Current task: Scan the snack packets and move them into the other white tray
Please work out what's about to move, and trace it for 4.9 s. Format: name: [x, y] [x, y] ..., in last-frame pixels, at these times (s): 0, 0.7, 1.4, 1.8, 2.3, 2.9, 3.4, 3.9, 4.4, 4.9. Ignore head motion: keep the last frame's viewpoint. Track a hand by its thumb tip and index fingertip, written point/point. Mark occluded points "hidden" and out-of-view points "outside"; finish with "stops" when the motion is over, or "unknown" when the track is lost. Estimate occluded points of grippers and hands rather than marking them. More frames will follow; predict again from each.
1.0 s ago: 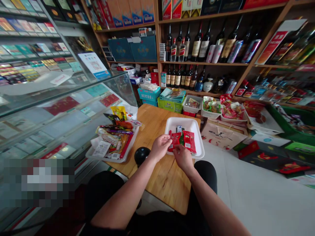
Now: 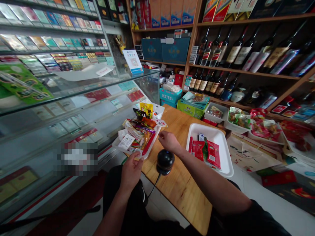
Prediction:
red sausage stick: [149, 142] [148, 144] [147, 141] [155, 142] [166, 142] [166, 142] [161, 142] [159, 143] [165, 142] [188, 145]
left hand: [143, 158]/[141, 153] [144, 156]/[143, 151] [137, 149]/[136, 148] [144, 147]/[143, 144] [155, 141]/[153, 138] [156, 138]/[154, 136] [153, 138]/[151, 136] [151, 139]/[149, 137] [159, 136]/[156, 133] [199, 141]/[194, 131]
right hand: [161, 138]/[159, 136] [151, 135]/[152, 132] [158, 134]/[155, 132] [171, 139]/[170, 135] [182, 146]/[181, 141] [182, 142]/[180, 147] [177, 144]/[176, 150] [174, 146]/[172, 151] [181, 147]/[180, 149] [199, 160]/[197, 161]

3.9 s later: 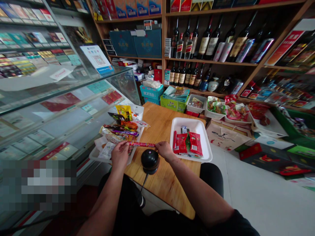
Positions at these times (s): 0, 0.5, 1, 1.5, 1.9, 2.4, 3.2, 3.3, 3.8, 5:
red sausage stick: [143, 144] [149, 141] [172, 140] [182, 141] stops
white and red snack pouch: [144, 124] [144, 124] [144, 124] [144, 124] [144, 124] [144, 124] [149, 127] [148, 130] [144, 152] [144, 133]
left hand: [130, 143]/[128, 141] [137, 139]/[135, 136] [175, 137]/[171, 128] [183, 151]/[182, 145] [151, 152]/[151, 148] [129, 150]/[131, 147] [147, 157]/[140, 145] [144, 157]/[142, 149] [134, 175]/[136, 173] [138, 144]/[140, 140]
right hand: [157, 145]/[155, 150] [162, 145]/[161, 147] [179, 154]/[178, 155] [182, 154]/[180, 153] [166, 144]/[164, 144] [146, 131]/[142, 128] [147, 135]/[147, 129] [146, 141]/[145, 134] [161, 171]/[161, 162] [154, 143]/[153, 147]

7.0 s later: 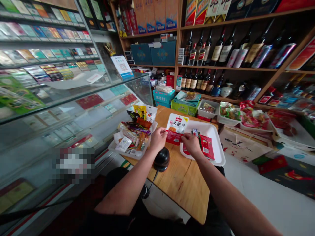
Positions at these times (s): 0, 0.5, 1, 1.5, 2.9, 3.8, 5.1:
white and red snack pouch: [176, 129] [198, 134] [200, 143] stops
small clear packet with white label: [124, 144] [124, 144] [124, 144] [124, 144] [124, 144] [126, 144] [129, 139]
left hand: [167, 132]/[167, 131] [190, 142]/[190, 136] [195, 148]/[194, 142] [158, 149]/[160, 143] [119, 151]/[115, 144] [120, 149]/[117, 144] [120, 145]/[120, 140]
right hand: [183, 137]/[181, 140] [204, 141]/[204, 140] [205, 142]/[206, 141] [171, 138]/[171, 137] [127, 148]/[129, 144] [129, 146]/[130, 143] [132, 144]/[131, 138]

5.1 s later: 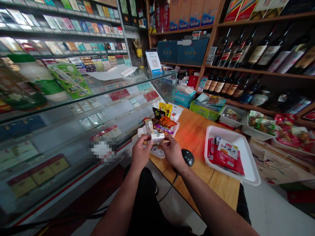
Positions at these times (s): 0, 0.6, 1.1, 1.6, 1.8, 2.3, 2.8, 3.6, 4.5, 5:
small clear packet with white label: [157, 137] [180, 137] [191, 137] [189, 138] [189, 139] [188, 141] [187, 141] [189, 142] [216, 149] [232, 161]
left hand: [152, 142]/[151, 136] [180, 141]/[176, 137] [194, 138]/[190, 138] [192, 139]/[189, 140] [192, 140]/[190, 140] [191, 142]/[190, 142] [190, 142]/[188, 142] [192, 142]/[191, 141] [226, 152]/[226, 150] [256, 168]/[252, 159]
right hand: [163, 143]/[162, 137] [193, 142]/[188, 138] [204, 142]/[199, 142] [199, 144]/[196, 143] [198, 146]/[196, 144] [198, 147]/[196, 145] [197, 147]/[195, 145] [198, 147]/[196, 146] [231, 157]/[228, 153] [257, 162]/[251, 159]

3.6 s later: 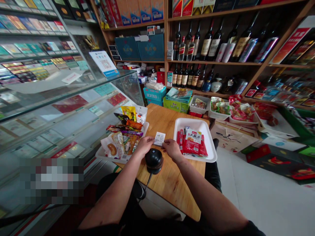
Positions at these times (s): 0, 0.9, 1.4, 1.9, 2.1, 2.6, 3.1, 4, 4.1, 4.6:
small clear packet with white label: [159, 139] [183, 139] [198, 146] [203, 148] stops
long pale yellow snack packet: [118, 144] [118, 144] [118, 144] [118, 144] [118, 144] [118, 144] [118, 144] [117, 141] [115, 141] [95, 149]
left hand: [155, 141]/[156, 140] [183, 143]/[184, 141] [204, 151]/[202, 144] [215, 182]/[205, 166] [217, 207]/[199, 179] [187, 206]/[180, 191] [134, 178]/[137, 177] [115, 154]/[116, 152] [115, 152]/[116, 148] [102, 152]/[107, 148]
right hand: [163, 144]/[162, 143] [189, 145]/[188, 142] [208, 144]/[205, 142] [198, 147]/[196, 144] [191, 152]/[190, 148] [172, 165]/[170, 161] [140, 166]/[136, 166] [115, 152]/[115, 149] [116, 152]/[113, 147] [108, 159]/[107, 151]

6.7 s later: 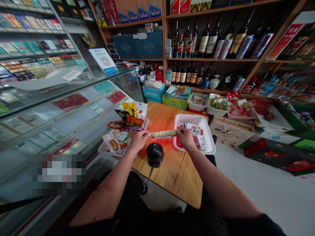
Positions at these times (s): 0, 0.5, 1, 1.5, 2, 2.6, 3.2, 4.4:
long pale yellow snack packet: [163, 134] [166, 137] [167, 137] [175, 132] [183, 129] stops
left hand: [150, 133]/[152, 134] [154, 136]/[155, 137] [155, 136]/[156, 137] [165, 127]/[166, 129] [181, 135]/[181, 130] [174, 192]/[177, 193] [161, 200]/[164, 203] [125, 144]/[125, 146]

